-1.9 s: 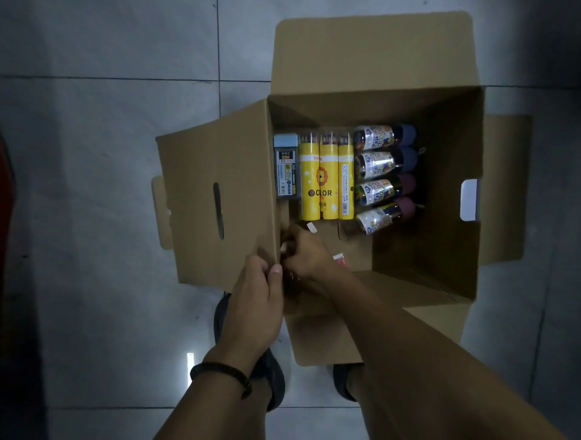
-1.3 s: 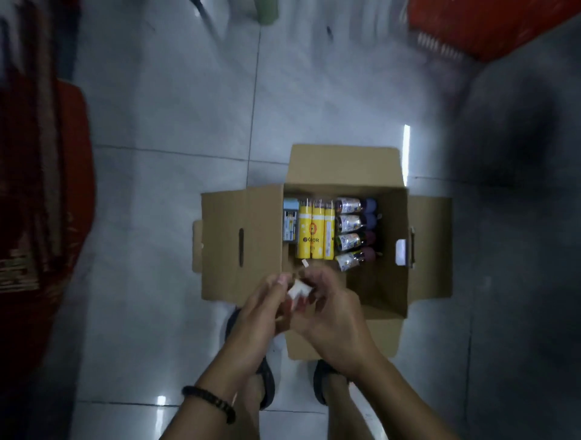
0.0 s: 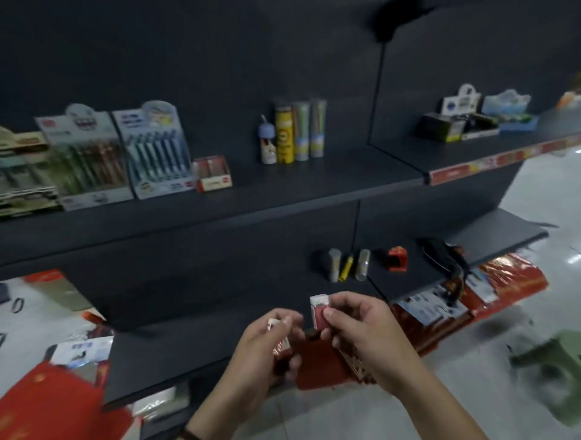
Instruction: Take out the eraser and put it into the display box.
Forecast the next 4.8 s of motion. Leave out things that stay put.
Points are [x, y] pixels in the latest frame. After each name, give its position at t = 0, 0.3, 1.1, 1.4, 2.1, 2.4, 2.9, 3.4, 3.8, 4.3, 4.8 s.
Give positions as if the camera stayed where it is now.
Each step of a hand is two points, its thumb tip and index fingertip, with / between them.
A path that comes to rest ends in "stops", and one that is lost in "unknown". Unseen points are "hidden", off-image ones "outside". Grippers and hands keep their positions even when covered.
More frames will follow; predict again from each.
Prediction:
white eraser in red sleeve: [320, 311] [225, 261] [209, 153] [204, 163] [191, 148] stops
white eraser in red sleeve: [281, 343] [190, 287] [178, 162] [175, 154] [175, 152] [179, 150] [201, 145] [210, 155] [202, 146] [202, 146] hidden
white eraser in red sleeve: [272, 325] [241, 275] [186, 188] [172, 165] [163, 170] [166, 170] [178, 169] [178, 163] [185, 167] [189, 161] [202, 168]
left hand: [291, 321]/[304, 328] [207, 246]/[221, 273] [187, 170]/[181, 170] [183, 161]/[184, 160] [175, 160]/[182, 163] [179, 161]/[184, 162] [180, 171]/[183, 165] [180, 167]/[180, 156] [180, 170]/[180, 159] [184, 166]/[180, 156] [199, 180]/[203, 174]
right hand: [326, 312]/[319, 310] [228, 270]/[227, 263] [214, 156]/[210, 151] [213, 162]/[204, 160] [201, 148]/[195, 146] [192, 156]/[188, 158] [212, 154]/[215, 154] [219, 161]/[218, 163] [214, 152]/[212, 154] [196, 168]/[191, 157] [203, 165]/[204, 165]

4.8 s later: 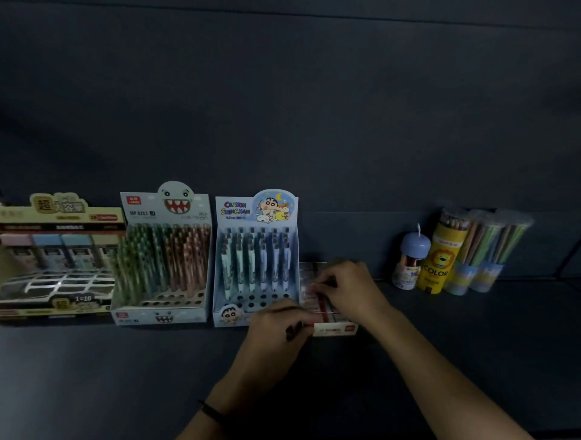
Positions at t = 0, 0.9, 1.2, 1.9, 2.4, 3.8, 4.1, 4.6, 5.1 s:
left hand: [312, 325]/[320, 318] outside unknown
right hand: [315, 285]/[315, 285] outside unknown

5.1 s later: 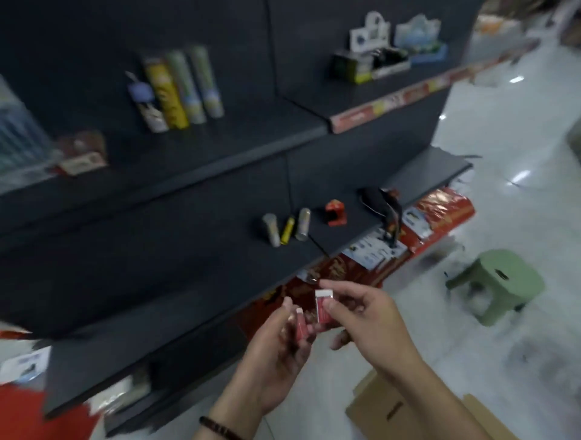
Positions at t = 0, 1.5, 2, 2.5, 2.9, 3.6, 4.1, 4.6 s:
white eraser in red sleeve: [324, 306] [80, 136] [80, 142] [61, 131] hidden hidden hidden hidden
white eraser in red sleeve: [300, 324] [22, 150] [17, 145] [21, 145] [12, 137] [61, 145] [57, 147] hidden
white eraser in red sleeve: hidden [19, 152] [13, 149] [11, 150] [3, 145] [16, 151] [21, 149] [22, 136]
white eraser in red sleeve: hidden [8, 152] [0, 152] outside outside outside outside outside
left hand: [300, 303]/[314, 315] [30, 148]/[37, 154] [17, 149]/[30, 142] [14, 149]/[24, 145] [10, 146]/[18, 139] [10, 148]/[19, 153] [7, 145]/[21, 151] [10, 135]/[22, 141]
right hand: [327, 304]/[321, 286] [82, 132]/[83, 135] [84, 139]/[85, 143] [68, 123]/[59, 126] [26, 146]/[25, 142] [66, 143]/[61, 142] [67, 148]/[66, 151] [34, 139]/[25, 138]

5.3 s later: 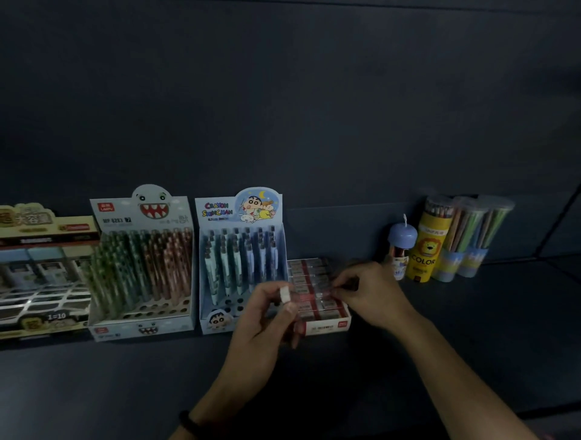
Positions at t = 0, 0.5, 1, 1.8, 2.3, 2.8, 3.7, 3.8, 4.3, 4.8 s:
white eraser in red sleeve: [286, 295] [273, 297] [296, 299] [307, 309] hidden hidden hidden hidden hidden hidden
left hand: [290, 303]/[294, 296] [284, 300]/[286, 294] [285, 301]/[293, 294] [304, 330]/[304, 322] [336, 342]/[335, 338] outside outside outside outside outside
right hand: [332, 293]/[330, 291] [332, 283]/[326, 282] [308, 296]/[301, 301] [309, 307]/[306, 304] [415, 363]/[408, 356] unknown

